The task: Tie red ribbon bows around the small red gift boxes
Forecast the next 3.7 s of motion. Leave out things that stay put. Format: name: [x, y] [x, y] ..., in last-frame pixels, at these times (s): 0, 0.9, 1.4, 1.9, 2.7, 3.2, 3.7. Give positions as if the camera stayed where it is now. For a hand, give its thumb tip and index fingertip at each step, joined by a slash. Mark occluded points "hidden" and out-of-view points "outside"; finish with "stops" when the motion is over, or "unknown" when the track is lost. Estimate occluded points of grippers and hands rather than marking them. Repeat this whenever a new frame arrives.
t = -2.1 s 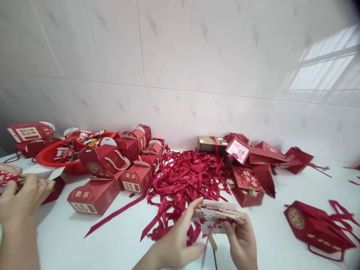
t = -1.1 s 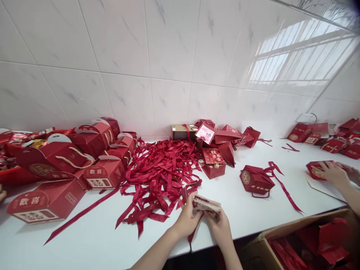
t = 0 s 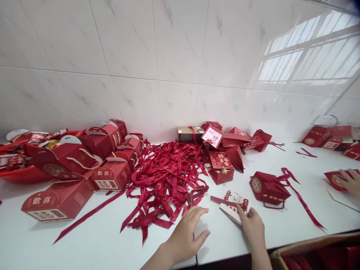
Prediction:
stack of printed paper cards: [234, 206] [232, 199] stops
bunch of red ribbons: [173, 165] [174, 170] [183, 119] [177, 116] [185, 125] [192, 123] [192, 129]
left hand: [207, 234]/[208, 212] [179, 161]/[177, 161] [189, 92]/[190, 92] [177, 87]/[180, 88] [184, 98]/[190, 104] [174, 107]/[174, 100] [170, 131]/[176, 114]
right hand: [236, 202]/[239, 207] [251, 192]/[257, 188] [169, 117]/[179, 97] [156, 108]/[159, 105] [171, 114]/[172, 108] [184, 110]/[179, 104] [196, 116]/[182, 113]

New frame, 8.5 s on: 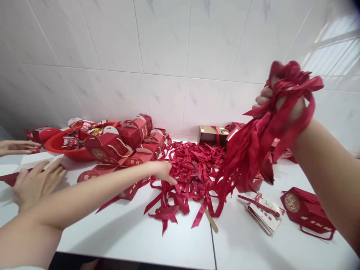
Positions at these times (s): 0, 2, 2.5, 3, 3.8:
bunch of red ribbons: [267, 124] [232, 134] [237, 137] [287, 135] [285, 151]
left hand: [176, 183]/[168, 177] [221, 111]/[223, 110] [230, 105]/[235, 103] [197, 153]/[198, 149] [197, 132]/[200, 134]
right hand: [266, 78]/[277, 92] [218, 114]/[218, 107] unknown

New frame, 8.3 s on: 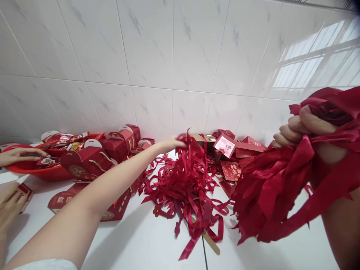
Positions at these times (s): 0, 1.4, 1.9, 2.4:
bunch of red ribbons: [295, 169] [210, 171] [212, 172] [251, 164]
left hand: [184, 152]/[187, 150] [203, 149]/[207, 145] [208, 137]/[209, 144] [174, 144]/[175, 150]

